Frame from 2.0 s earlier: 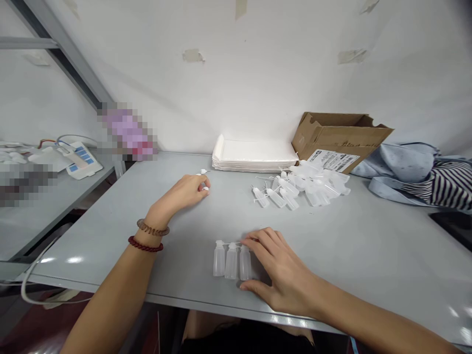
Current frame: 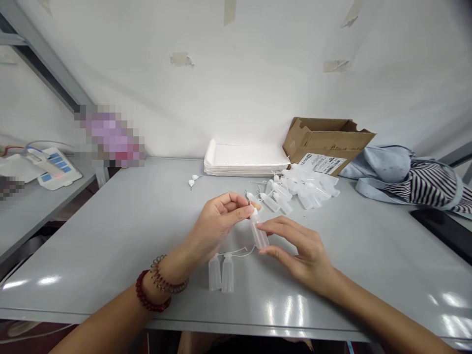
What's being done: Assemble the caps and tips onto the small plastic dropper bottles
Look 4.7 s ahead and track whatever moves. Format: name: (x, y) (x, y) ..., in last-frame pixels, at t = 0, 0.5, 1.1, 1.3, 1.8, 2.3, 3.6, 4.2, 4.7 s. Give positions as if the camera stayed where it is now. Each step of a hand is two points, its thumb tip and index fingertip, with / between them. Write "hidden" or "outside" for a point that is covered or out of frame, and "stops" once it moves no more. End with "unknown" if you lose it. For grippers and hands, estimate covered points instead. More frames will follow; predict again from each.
translucent plastic dropper bottle: (260, 233) (258, 229) (261, 234) (263, 236) (260, 238) (258, 232) (265, 226) (266, 230) (276, 223)
white needle-tip cap: (254, 213) (254, 213) (258, 216) (258, 218) (255, 224) (250, 223) (251, 219) (255, 225) (261, 221)
left hand: (255, 208)/(249, 209) (258, 211)/(258, 206) (264, 214)/(265, 202) (266, 219)/(263, 222) (260, 216)/(251, 223) (254, 212)/(236, 228) (252, 225)/(256, 236) (260, 218)/(248, 243) (264, 220)/(263, 232)
right hand: (264, 246)/(257, 232) (267, 247)/(252, 249) (265, 250)/(257, 257) (265, 251)/(257, 259) (263, 254)/(256, 262) (267, 244)/(263, 247) (271, 232)/(273, 230) (268, 236)/(259, 225) (275, 217)/(265, 226)

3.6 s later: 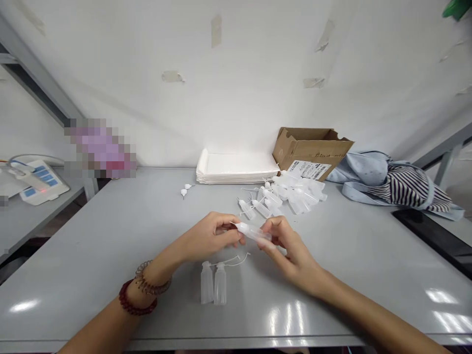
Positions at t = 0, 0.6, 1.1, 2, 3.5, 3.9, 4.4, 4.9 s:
translucent plastic dropper bottle: (254, 233) (255, 237) (265, 229) (290, 192) hidden hidden hidden hidden
white needle-tip cap: (241, 227) (246, 233) (251, 228) hidden hidden hidden hidden hidden
left hand: (242, 233)/(247, 243) (250, 225)/(239, 251) (254, 227)/(254, 240) (209, 188)/(213, 196) (209, 189)/(213, 195) (210, 189)/(214, 195) (208, 189)/(212, 195) (203, 186)/(208, 191)
right hand: (261, 239)/(263, 237) (258, 244)/(250, 233) (264, 224)/(255, 233) (287, 195)/(282, 184) (294, 176)/(292, 182) (299, 175)/(296, 182) (282, 174)/(282, 177) (259, 131)/(260, 134)

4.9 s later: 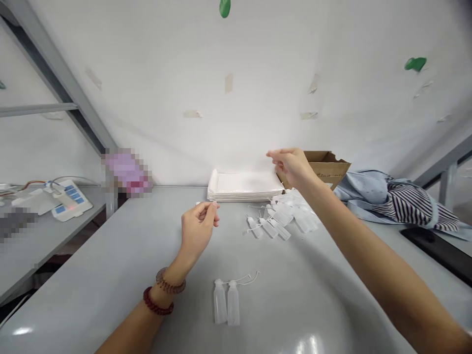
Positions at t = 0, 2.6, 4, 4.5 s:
translucent plastic dropper bottle: (233, 304) hidden (272, 241) (273, 242)
white needle-tip cap: hidden (246, 240) (226, 243) hidden
thin plastic ring tether with tip cover: (247, 282) hidden (245, 268) (243, 255)
left hand: (216, 204)/(220, 209) (248, 246)/(254, 244) (243, 254)/(242, 259) (230, 269)/(233, 276)

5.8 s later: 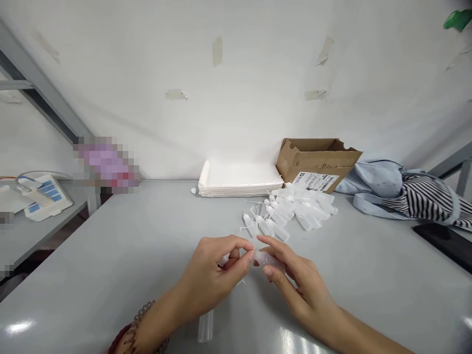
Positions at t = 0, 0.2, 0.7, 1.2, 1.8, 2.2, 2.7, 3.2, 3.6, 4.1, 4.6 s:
translucent plastic dropper bottle: (268, 261) (269, 262) (269, 262) (270, 266) (267, 261) (269, 262) (264, 264) (266, 262) (268, 265) (274, 277) (274, 278)
white needle-tip cap: (226, 258) (221, 259) (223, 255) (225, 259) (245, 245) (251, 253) (252, 257) (255, 256) (257, 259) (259, 266) (264, 271)
thin plastic ring tether with tip cover: (244, 235) (248, 237) (258, 244) hidden hidden hidden hidden hidden hidden hidden hidden
left hand: (249, 253)/(254, 260) (248, 255)/(255, 264) (258, 260)/(252, 266) (262, 264)/(256, 257) (252, 244)/(253, 243) (259, 250)/(257, 255) (259, 268)/(270, 256) (257, 254)/(256, 273) (257, 251)/(244, 278) (259, 266)/(257, 278) (262, 264)/(251, 286)
right hand: (269, 267)/(256, 240) (268, 268)/(255, 240) (268, 269)/(254, 253) (268, 271)/(256, 255) (266, 263)/(257, 252) (266, 264)/(259, 256) (268, 257)/(267, 257) (268, 262)/(268, 259) (268, 270)/(267, 262) (266, 259)/(268, 262) (266, 257)/(269, 264)

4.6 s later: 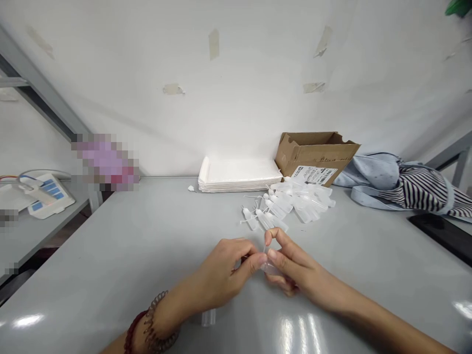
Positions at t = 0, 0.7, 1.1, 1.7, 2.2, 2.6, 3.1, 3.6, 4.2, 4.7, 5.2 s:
translucent plastic dropper bottle: (273, 266) (277, 270) (281, 264) (300, 207) (279, 224) (280, 228) (245, 198) stops
white needle-tip cap: (263, 261) (270, 267) (270, 260) (291, 202) (269, 220) (271, 223) (254, 197) stops
thin plastic ring tether with tip cover: hidden (272, 247) (276, 240) (279, 232) (281, 225) (266, 207) (251, 188) stops
left hand: (262, 254)/(251, 274) (268, 263)/(257, 289) (267, 264)/(260, 272) (233, 167)/(239, 165) (274, 207)/(264, 229) (281, 214)/(269, 241) (237, 163)/(237, 169) (229, 161)/(235, 163) (238, 166)/(238, 159) (200, 158)/(199, 166) (193, 194)/(199, 189)
right hand: (265, 247)/(269, 254) (271, 256)/(276, 259) (266, 231)/(273, 248) (295, 201)/(296, 202) (281, 224)/(280, 219) (285, 218)/(284, 222) (286, 216)/(287, 209) (288, 219)/(289, 211) (288, 222)/(289, 213) (282, 234)/(277, 229) (233, 318)/(202, 312)

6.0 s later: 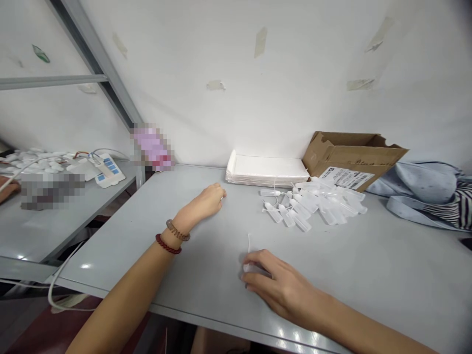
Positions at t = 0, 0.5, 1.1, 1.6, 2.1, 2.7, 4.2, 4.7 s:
translucent plastic dropper bottle: (249, 271) (257, 261) (281, 236) (282, 240) (278, 241) (276, 241) (273, 245) (276, 248)
white needle-tip cap: (223, 198) (233, 197) (282, 222) (280, 230) (277, 234) (283, 235) (276, 239) (278, 243)
left hand: (216, 200)/(224, 203) (234, 200)/(234, 204) (284, 220)/(282, 227) (283, 234)/(280, 237) (277, 241)/(278, 240) (279, 233)/(286, 235) (274, 239)/(260, 252) (276, 250)/(276, 253)
right hand: (255, 284)/(244, 286) (260, 266)/(250, 259) (275, 236)/(283, 219) (276, 239)/(282, 222) (270, 243)/(275, 223) (268, 245)/(270, 220) (269, 253)/(262, 218) (277, 260)/(264, 218)

